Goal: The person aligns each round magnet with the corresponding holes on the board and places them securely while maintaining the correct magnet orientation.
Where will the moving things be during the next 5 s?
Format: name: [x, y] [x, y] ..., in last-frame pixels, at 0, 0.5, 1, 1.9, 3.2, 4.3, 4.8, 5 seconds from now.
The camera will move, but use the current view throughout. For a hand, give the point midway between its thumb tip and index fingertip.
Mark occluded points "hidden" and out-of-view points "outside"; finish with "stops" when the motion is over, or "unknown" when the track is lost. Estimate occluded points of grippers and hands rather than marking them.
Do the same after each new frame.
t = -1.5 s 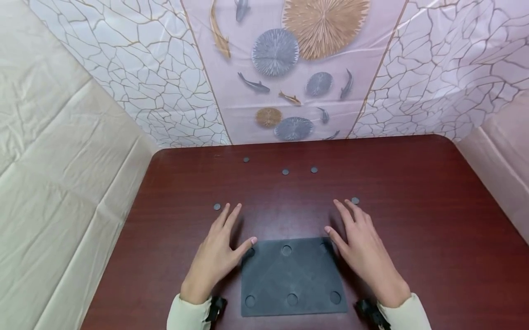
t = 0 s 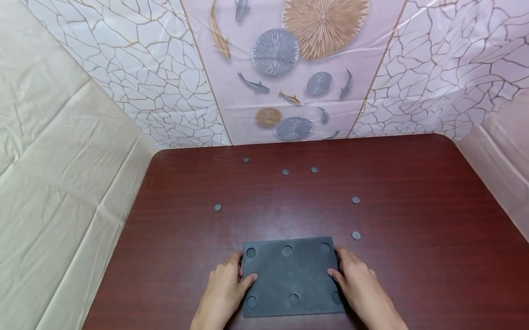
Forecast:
dark gray board with six holes: [293, 276] [292, 267] [290, 258] [289, 238] [288, 213] [290, 204] stops
left hand: [255, 262] [257, 255] [258, 246] [259, 228] [259, 202] [261, 196] stops
right hand: [335, 258] [335, 254] [335, 250] [332, 229] [330, 209] [333, 198] [357, 187] [358, 188]

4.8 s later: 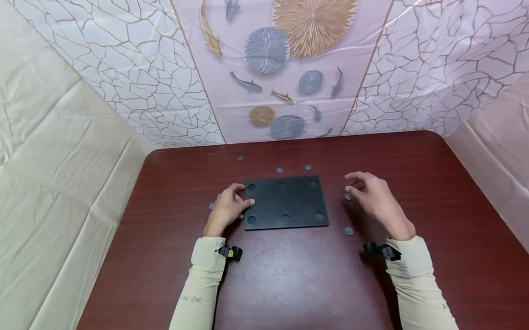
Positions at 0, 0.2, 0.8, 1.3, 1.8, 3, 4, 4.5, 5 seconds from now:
small round gray magnet: [349, 231] [349, 231] [349, 231] [349, 231] [349, 231] [347, 233] [339, 214] [328, 210] [316, 206]
right hand: [349, 184] [350, 185] [351, 195] [354, 206] [354, 227] [351, 234] [342, 215] [330, 210] [318, 207]

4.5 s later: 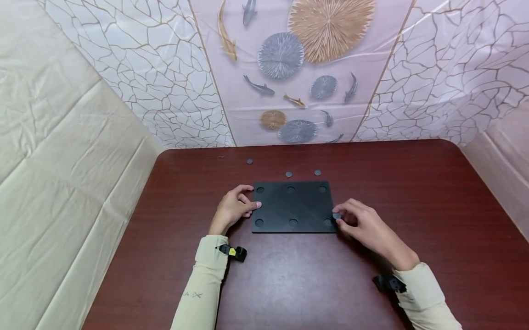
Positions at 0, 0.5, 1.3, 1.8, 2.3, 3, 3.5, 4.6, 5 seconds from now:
small round gray magnet: [337, 215] [325, 211] [315, 206] [304, 201] [294, 195] [279, 188] [270, 186] [264, 187] [261, 187]
right hand: [339, 216] [328, 213] [319, 206] [307, 203] [297, 195] [282, 189] [273, 187] [267, 187] [265, 188]

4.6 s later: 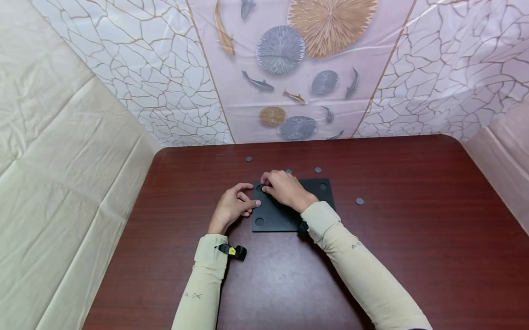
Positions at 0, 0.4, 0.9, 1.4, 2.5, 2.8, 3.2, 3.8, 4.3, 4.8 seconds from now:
right hand: [267, 186] [265, 186] [265, 187] [264, 188] [282, 192] [292, 192] [306, 192] [350, 190] [365, 200] [364, 201]

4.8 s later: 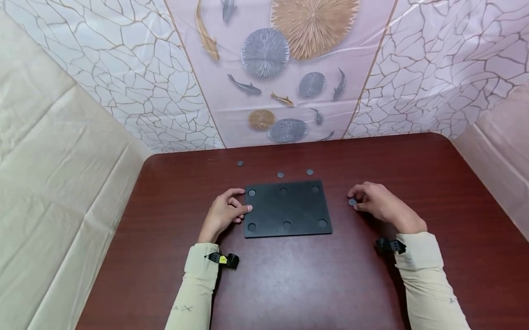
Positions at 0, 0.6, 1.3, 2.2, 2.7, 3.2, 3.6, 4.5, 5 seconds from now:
small round gray magnet: [352, 202] [351, 203] [348, 195] [332, 189] [319, 186] [308, 188] [301, 191] [289, 189] [283, 189]
right hand: [356, 202] [354, 202] [351, 195] [334, 191] [323, 187] [311, 190] [304, 192] [292, 191] [286, 191]

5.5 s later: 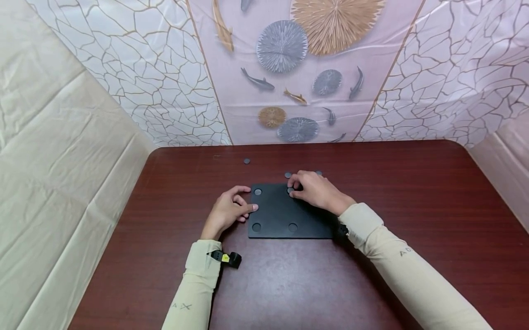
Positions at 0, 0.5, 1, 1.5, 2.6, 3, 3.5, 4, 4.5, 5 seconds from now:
left hand: [260, 199] [260, 198] [260, 198] [260, 199] [260, 198] [260, 198] [260, 198] [252, 191] [229, 185] [220, 202]
right hand: [294, 191] [294, 191] [296, 187] [311, 185] [332, 192] stops

